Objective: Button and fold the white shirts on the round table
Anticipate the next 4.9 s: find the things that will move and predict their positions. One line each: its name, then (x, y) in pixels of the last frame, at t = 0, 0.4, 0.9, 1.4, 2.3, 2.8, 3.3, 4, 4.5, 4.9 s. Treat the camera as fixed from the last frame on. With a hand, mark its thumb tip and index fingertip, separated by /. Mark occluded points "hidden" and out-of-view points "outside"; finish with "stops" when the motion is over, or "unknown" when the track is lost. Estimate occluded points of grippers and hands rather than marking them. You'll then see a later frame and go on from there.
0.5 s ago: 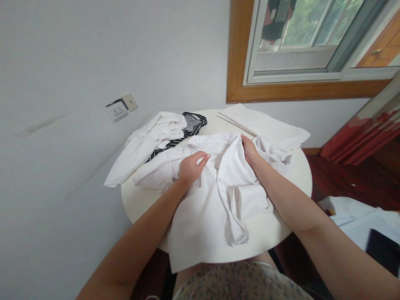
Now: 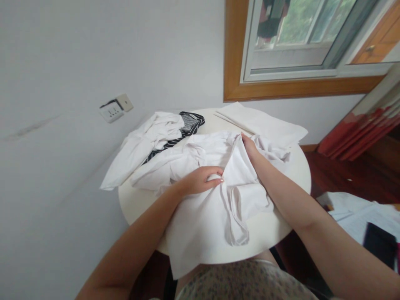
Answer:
white button-up shirt: (216, 182) (214, 176) (213, 174) (214, 176) (216, 192) (138, 125) (151, 131) (144, 131) (141, 138) (137, 135)
left hand: (222, 181)/(224, 180) (217, 173)/(214, 170) (201, 154)/(201, 160) (196, 159)/(183, 148) (218, 174)/(207, 143) (121, 95)/(115, 83) (147, 125)/(128, 122) (144, 130)/(122, 112) (127, 142)/(117, 138) (163, 136)/(144, 115)
right hand: (240, 130)/(236, 137) (236, 131)/(230, 138) (236, 132)/(231, 138) (233, 155)/(239, 140) (212, 153)/(212, 144) (231, 141)/(230, 138) (226, 144)/(225, 142) (226, 144)/(225, 143) (225, 144)/(225, 144) (261, 137)/(262, 129)

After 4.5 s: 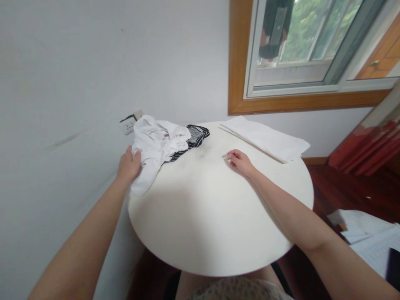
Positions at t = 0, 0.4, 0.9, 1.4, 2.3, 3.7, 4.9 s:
white button-up shirt: (266, 138) (266, 138) (264, 136) (243, 148) (223, 175) (221, 176) (228, 195)
left hand: (140, 152)/(132, 148) (171, 148)/(157, 131) (209, 167)/(209, 157) (192, 156)/(193, 150) (186, 169)/(191, 164) (198, 160)/(199, 149) (216, 179)/(216, 185)
right hand: (228, 156)/(227, 155) (263, 149)/(264, 142) (276, 140)/(272, 136) (260, 140)/(259, 145) (231, 164)/(238, 174) (226, 174)/(226, 174) (235, 191)/(226, 178)

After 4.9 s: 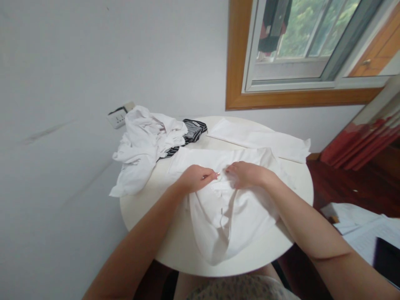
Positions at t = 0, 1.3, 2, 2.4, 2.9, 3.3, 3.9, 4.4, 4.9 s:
white button-up shirt: (228, 192) (222, 191) (221, 188) (221, 187) (221, 183) (219, 192) (220, 199) (224, 222) (223, 207)
left hand: (216, 176)/(215, 182) (185, 144)/(186, 143) (207, 164)/(208, 152) (180, 154)/(187, 149) (144, 148)/(138, 143) (181, 147)/(173, 132) (208, 169)/(209, 164) (184, 182)/(188, 183) (206, 156)/(209, 149)
right hand: (235, 188)/(225, 174) (242, 139)/(239, 142) (233, 157)/(231, 152) (247, 140)/(243, 138) (299, 127)/(296, 124) (241, 149)/(234, 143) (222, 171)/(217, 159) (239, 182)/(234, 177) (231, 154)/(228, 142)

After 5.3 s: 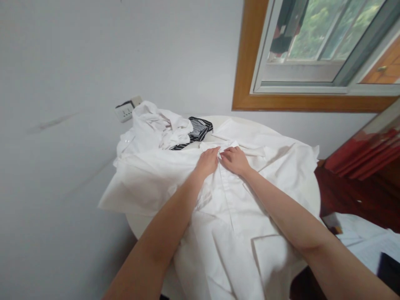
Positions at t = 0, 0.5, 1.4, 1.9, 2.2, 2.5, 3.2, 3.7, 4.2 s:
left hand: (215, 157)/(221, 148) (212, 156)/(218, 149) (219, 157)/(219, 156) (218, 158)/(219, 157) (220, 158)/(218, 157) (220, 155)/(218, 156) (221, 158)/(225, 158) (222, 170)/(223, 168) (224, 171)/(223, 171)
right hand: (222, 157)/(222, 156) (225, 155)/(222, 151) (223, 153)/(224, 153) (223, 153)/(225, 154) (222, 155)/(224, 155) (222, 154)/(225, 155) (235, 141)/(239, 144) (237, 141)/(240, 144) (233, 143)/(237, 146)

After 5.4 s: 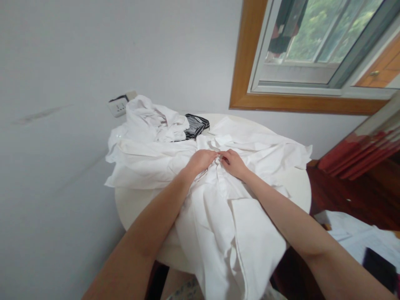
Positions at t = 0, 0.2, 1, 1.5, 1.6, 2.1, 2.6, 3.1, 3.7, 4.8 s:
left hand: (217, 156)/(216, 158) (219, 157)/(216, 159) (218, 161)/(223, 159) (213, 169)/(217, 167) (213, 169)/(217, 168) (219, 170)/(216, 169) (217, 171)/(214, 171) (217, 172)/(215, 174) (216, 169)/(216, 170) (214, 170)/(215, 172)
right hand: (222, 160)/(217, 155) (223, 158)/(220, 160) (233, 147)/(233, 150) (231, 147)/(231, 151) (231, 147)/(231, 152) (231, 149)/(231, 153) (231, 150)/(231, 154) (228, 157)/(226, 153) (223, 173)/(215, 165) (219, 171)/(216, 170)

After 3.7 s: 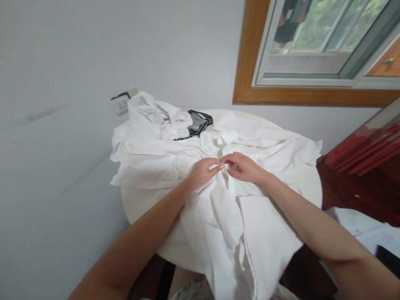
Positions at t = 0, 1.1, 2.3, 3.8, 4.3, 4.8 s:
white button-up shirt: (225, 183) (224, 184) (216, 171) (220, 176) stops
left hand: (222, 166)/(222, 167) (220, 167)/(221, 169) (185, 141)/(187, 140) (220, 167)/(219, 168) (221, 170)/(217, 174) (219, 164)/(216, 170)
right hand: (229, 170)/(220, 163) (226, 168)/(222, 168) (245, 148)/(243, 148) (230, 163)/(221, 156) (220, 173)/(219, 170) (219, 170)/(222, 169)

